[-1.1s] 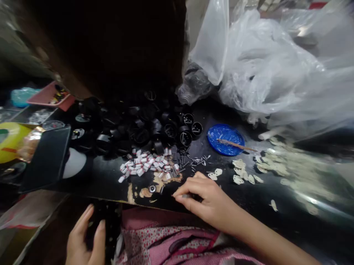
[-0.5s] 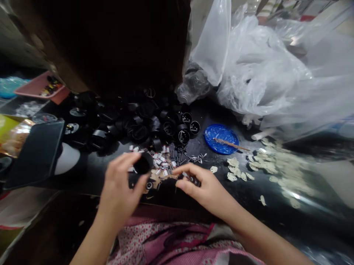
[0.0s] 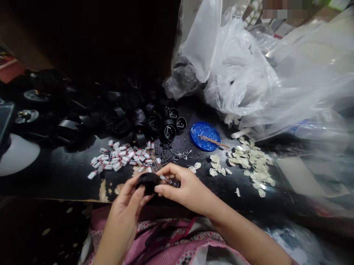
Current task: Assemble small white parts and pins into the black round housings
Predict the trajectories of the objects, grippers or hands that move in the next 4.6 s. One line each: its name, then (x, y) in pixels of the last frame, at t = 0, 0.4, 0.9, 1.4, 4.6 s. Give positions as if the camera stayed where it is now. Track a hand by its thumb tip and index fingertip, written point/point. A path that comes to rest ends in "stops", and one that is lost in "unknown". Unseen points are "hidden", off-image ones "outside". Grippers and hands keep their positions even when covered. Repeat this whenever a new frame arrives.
black round housing: (148, 183) (135, 184) (139, 180) (137, 180) (164, 171)
small screwdriver: (171, 182) (163, 159) hidden hidden (225, 144)
left hand: (142, 183)/(142, 176) (134, 185)/(129, 177) (139, 180)/(135, 174) (137, 179)/(137, 172) (165, 171)/(162, 161)
right hand: (156, 187)/(155, 180) (160, 161)/(159, 157) (167, 163)/(156, 158) (164, 158)/(160, 156) (212, 140)/(212, 144)

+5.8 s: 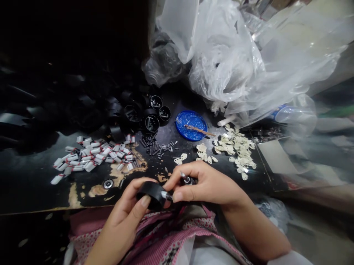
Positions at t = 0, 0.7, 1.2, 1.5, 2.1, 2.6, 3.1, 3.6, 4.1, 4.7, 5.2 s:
black round housing: (152, 195) (113, 178) (122, 175) (126, 174) (136, 182) (127, 175) (128, 180) (137, 189) (128, 180) (131, 186) (127, 176)
small screwdriver: (188, 180) (151, 166) (161, 175) (166, 175) (167, 175) (165, 180) (170, 178) (170, 175) (160, 180) (156, 182) (172, 158)
left hand: (150, 193)/(152, 184) (115, 175)/(116, 168) (123, 174)/(126, 167) (126, 174)/(130, 167) (132, 180)/(131, 169) (128, 171)/(131, 166) (127, 178)/(129, 170) (135, 182)/(138, 173) (126, 176)/(128, 170) (129, 183)/(128, 173) (124, 178)/(121, 166)
right hand: (170, 199)/(165, 194) (140, 168)/(144, 165) (148, 174)/(146, 171) (149, 175)/(144, 170) (149, 176)/(147, 175) (149, 177)/(142, 174) (149, 178)/(149, 176) (145, 190)/(150, 187) (155, 188)/(145, 175) (158, 178)/(156, 187) (166, 162)/(163, 160)

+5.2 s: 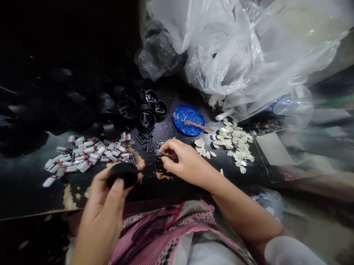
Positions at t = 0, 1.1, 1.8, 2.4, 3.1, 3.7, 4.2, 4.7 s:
black round housing: (122, 176) (126, 171) (104, 183) (136, 171) (139, 177) (145, 176) (133, 170) (141, 175)
small screwdriver: (169, 155) (167, 167) (144, 171) (159, 173) (163, 177) (183, 167) (166, 188) (163, 188)
flat white plastic plate: hidden hidden hidden hidden hidden (167, 169) (146, 179) (145, 176)
left hand: (120, 178)/(116, 166) (125, 172)/(126, 164) (108, 179)/(108, 169) (132, 179)/(128, 167) (137, 179)/(135, 170) (138, 183)/(138, 169) (130, 178)/(130, 171) (140, 182)/(138, 174)
right hand: (162, 159)/(159, 158) (153, 165)/(152, 165) (135, 171)/(137, 172) (145, 172)/(146, 176) (158, 172)/(154, 172) (172, 166)/(174, 169) (148, 182)/(149, 182) (149, 181)/(148, 183)

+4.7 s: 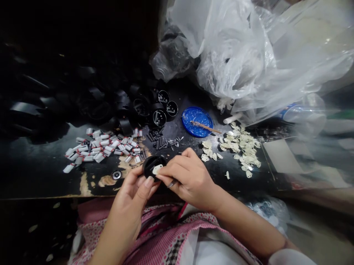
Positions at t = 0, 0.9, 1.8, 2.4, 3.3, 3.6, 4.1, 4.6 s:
black round housing: (154, 168) (98, 126) stops
black round housing: hidden hidden (140, 166) (110, 171) (106, 177) (109, 172) (131, 175) (122, 160)
small screwdriver: (174, 182) (147, 177) (165, 164) (159, 154) (153, 144) (153, 149) (160, 162) (159, 162)
right hand: (161, 174)/(159, 176) (144, 184)/(134, 181) (146, 171)/(146, 165) (136, 153)/(138, 151) (153, 145)/(147, 143) (146, 152)/(147, 150) (154, 161)/(148, 157) (152, 163)/(154, 161)

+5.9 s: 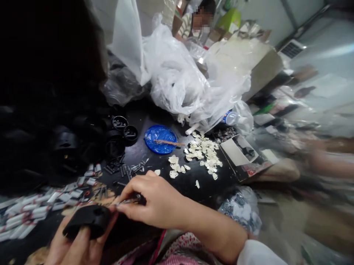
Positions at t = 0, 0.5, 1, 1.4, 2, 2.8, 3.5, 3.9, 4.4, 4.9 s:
black round housing: hidden hidden (103, 210) (113, 202) (111, 216) (77, 229) (88, 224) (90, 231) (92, 232) (72, 235)
small screwdriver: (136, 199) (171, 143) (174, 147) (153, 175) (151, 196) (141, 201) (132, 205) (127, 215) (122, 235) (123, 213)
small white cylinder with red band: (112, 208) (162, 143) (161, 147) (129, 185) (123, 204) hidden hidden hidden hidden hidden
right hand: (118, 211)/(122, 203) (166, 142)/(168, 143) (164, 146)/(166, 148) (133, 180)/(138, 182) (124, 221)/(123, 203) (118, 184)/(119, 180) (99, 219)/(98, 214) (96, 231)/(103, 228) (102, 232)/(102, 230) (108, 233)/(102, 224)

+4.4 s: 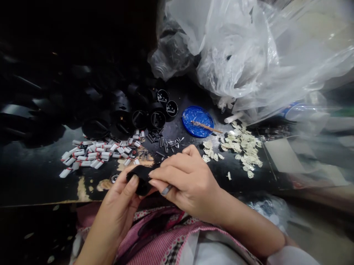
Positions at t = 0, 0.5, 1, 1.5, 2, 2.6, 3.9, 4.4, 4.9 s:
black round housing: (141, 180) (127, 176) (133, 196) (130, 183) (137, 188) (123, 174) (128, 171) (134, 172) (148, 168)
small screwdriver: (168, 189) (168, 173) (169, 196) (149, 175) (170, 183) (154, 155) (158, 166) (165, 166) (165, 174)
left hand: (140, 173)/(143, 163) (125, 169)/(128, 164) (129, 186)/(132, 179) (128, 176)/(134, 168) (135, 182)/(137, 172) (123, 172)/(125, 167) (128, 170)/(129, 164) (135, 172)/(135, 163) (148, 177)/(144, 165)
right hand: (153, 181)/(151, 180) (156, 184)/(151, 175) (165, 189)/(163, 201) (167, 182)/(149, 175) (165, 194)/(158, 180) (153, 158)/(150, 157) (148, 170)/(149, 169) (154, 169)/(154, 168) (159, 169)/(155, 172)

